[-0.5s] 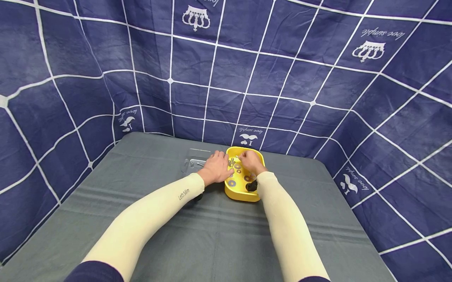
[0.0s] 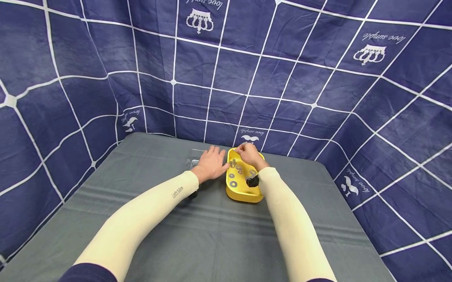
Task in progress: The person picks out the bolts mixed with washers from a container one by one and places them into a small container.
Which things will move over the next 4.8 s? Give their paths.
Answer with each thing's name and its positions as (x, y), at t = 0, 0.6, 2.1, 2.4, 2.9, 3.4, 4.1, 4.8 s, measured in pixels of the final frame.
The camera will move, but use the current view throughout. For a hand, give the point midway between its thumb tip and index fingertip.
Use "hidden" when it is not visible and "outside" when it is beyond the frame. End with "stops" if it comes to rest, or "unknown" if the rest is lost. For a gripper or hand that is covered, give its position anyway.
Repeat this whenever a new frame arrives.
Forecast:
silver metal bolt: (234, 150) (224, 147) (201, 150) (201, 150) (199, 151) (199, 162) hidden hidden
left hand: (223, 159) (209, 154) (191, 157) stops
right hand: (234, 151) (224, 148) (203, 151) (202, 152) (201, 153) (199, 154) (203, 151) (214, 150)

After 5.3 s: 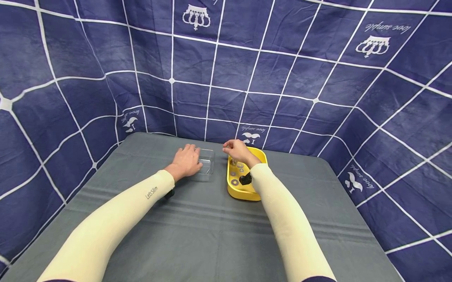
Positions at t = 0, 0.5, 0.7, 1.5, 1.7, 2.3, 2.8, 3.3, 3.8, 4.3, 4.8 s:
left hand: (195, 156) (208, 155) (211, 155) (226, 158) (227, 159) (233, 162) (232, 163) stops
right hand: (220, 149) (227, 149) (229, 149) (236, 151) (236, 152) (240, 155) (239, 156) (238, 160) (237, 162) stops

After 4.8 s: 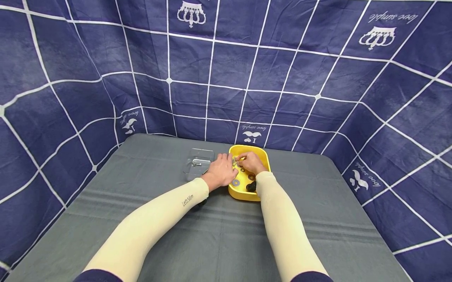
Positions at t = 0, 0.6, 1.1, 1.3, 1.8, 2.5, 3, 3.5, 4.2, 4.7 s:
silver metal bolt: hidden hidden (237, 164) (237, 164) (238, 163) (239, 157) (238, 151) (233, 147) (222, 146) (215, 147)
left hand: (230, 164) (230, 164) (230, 164) (230, 163) (230, 165) (230, 164) (222, 159) (212, 158) (200, 156) (194, 157)
right hand: (235, 163) (235, 164) (237, 165) (238, 165) (239, 165) (241, 158) (239, 153) (234, 149) (223, 146) (216, 147)

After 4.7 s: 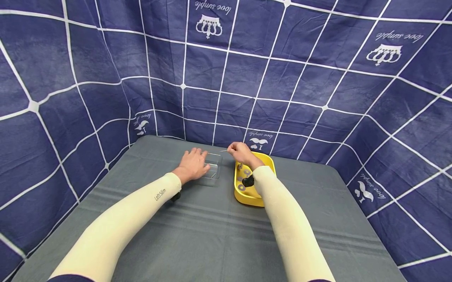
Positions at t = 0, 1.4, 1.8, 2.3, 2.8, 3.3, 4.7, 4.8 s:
silver metal bolt: (224, 151) (209, 153) (208, 157) (210, 164) hidden hidden hidden hidden
left hand: (204, 160) (197, 161) (197, 160) (198, 160) (202, 160) (213, 159) (233, 163) (234, 164)
right hand: (226, 151) (210, 154) (208, 157) (211, 155) (217, 155) (225, 154) (242, 159) (243, 159)

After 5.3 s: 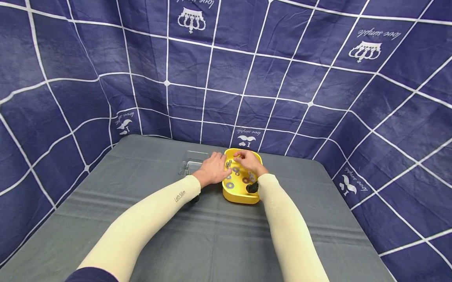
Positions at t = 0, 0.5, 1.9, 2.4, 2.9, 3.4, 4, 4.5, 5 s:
silver metal bolt: hidden hidden (232, 164) (232, 164) (232, 164) (232, 165) (233, 162) (234, 158) (231, 151)
left hand: (225, 164) (225, 165) (224, 164) (224, 164) (225, 164) (224, 165) (225, 164) (222, 162) (214, 159)

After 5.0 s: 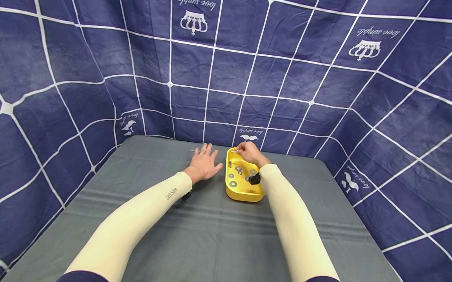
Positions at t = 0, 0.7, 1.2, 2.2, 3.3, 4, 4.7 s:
silver metal bolt: (233, 150) (221, 146) (213, 144) (199, 145) (193, 150) (198, 163) (198, 163)
left hand: (217, 158) (203, 152) (193, 154) (186, 157) stops
right hand: (234, 152) (222, 146) (214, 145) (199, 146) (194, 151) (191, 153) (200, 149)

